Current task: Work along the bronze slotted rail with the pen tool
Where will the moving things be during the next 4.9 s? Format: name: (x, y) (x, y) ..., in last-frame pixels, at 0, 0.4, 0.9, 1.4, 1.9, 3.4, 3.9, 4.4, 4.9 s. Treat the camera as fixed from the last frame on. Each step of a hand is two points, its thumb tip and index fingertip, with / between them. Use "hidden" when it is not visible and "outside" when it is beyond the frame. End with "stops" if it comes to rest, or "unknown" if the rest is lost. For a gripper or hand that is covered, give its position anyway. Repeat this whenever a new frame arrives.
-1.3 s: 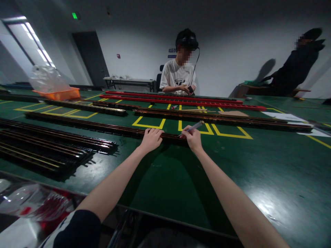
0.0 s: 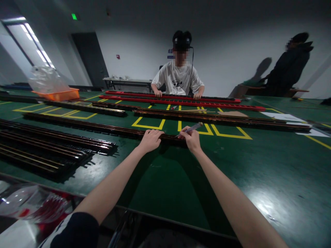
bronze slotted rail: (111, 130) (111, 129) (111, 130) (110, 129) (110, 130) (99, 128) (106, 130) (110, 131) (120, 132)
gray pen tool: (191, 129) (193, 129) (193, 129) (194, 129) (198, 128) (171, 144) (170, 144) (169, 143) (177, 141)
left hand: (159, 138)/(165, 134) (166, 140)/(164, 135) (166, 139)/(164, 135) (162, 138)/(164, 134) (162, 138)/(164, 134) (153, 136)/(148, 132) (163, 140)/(157, 135) (158, 134)/(157, 136) (158, 134)/(157, 134)
right hand: (180, 132)/(180, 134) (183, 132)/(183, 134) (183, 131)/(183, 134) (183, 131)/(183, 134) (188, 130)/(188, 133) (168, 138)/(166, 136) (167, 141)/(168, 139) (166, 142)/(170, 136) (180, 141)/(177, 136)

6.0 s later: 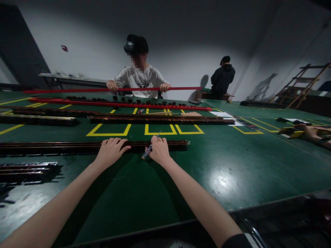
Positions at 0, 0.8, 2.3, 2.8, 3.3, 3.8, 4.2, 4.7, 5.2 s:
bronze slotted rail: (85, 148) (72, 147) (100, 146) (116, 145) (116, 146) (130, 145) (130, 145) (137, 146) (141, 146)
gray pen tool: (149, 149) (152, 148) (153, 146) (156, 145) (153, 146) (154, 148) (151, 148) stops
right hand: (145, 147)/(150, 144) (154, 148)/(152, 144) (152, 145)/(154, 141) (160, 145)/(156, 140) (153, 145)/(154, 142) (157, 146)/(153, 143) (151, 146)/(152, 143) (154, 144)/(151, 143) (151, 147)/(151, 144)

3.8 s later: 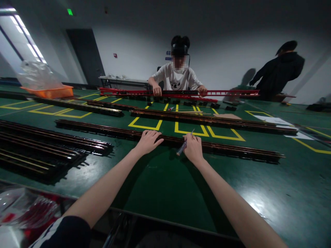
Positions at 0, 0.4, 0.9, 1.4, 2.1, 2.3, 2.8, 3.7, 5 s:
bronze slotted rail: (161, 140) (162, 140) (168, 141) (172, 142) (177, 143) (182, 143) (182, 143) (192, 145) (204, 148)
right hand: (187, 145)/(184, 141) (181, 144)/(182, 141) (184, 142)/(181, 141) (181, 144)/(181, 142) (184, 143)/(182, 140) (187, 143)/(183, 139) (181, 144)/(182, 141) stops

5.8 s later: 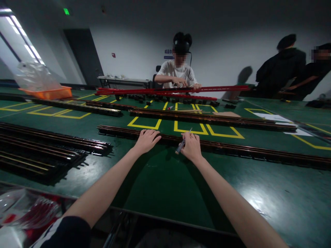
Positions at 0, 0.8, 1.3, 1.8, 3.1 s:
bronze slotted rail: (213, 147) (219, 148) (219, 148) (226, 148) (233, 149)

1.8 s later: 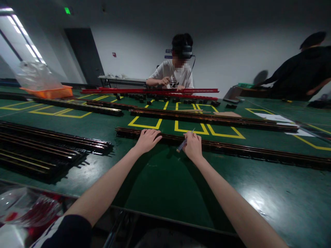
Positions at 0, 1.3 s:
bronze slotted rail: (227, 148) (234, 149)
right hand: (186, 143)/(184, 139) (179, 142)/(182, 139)

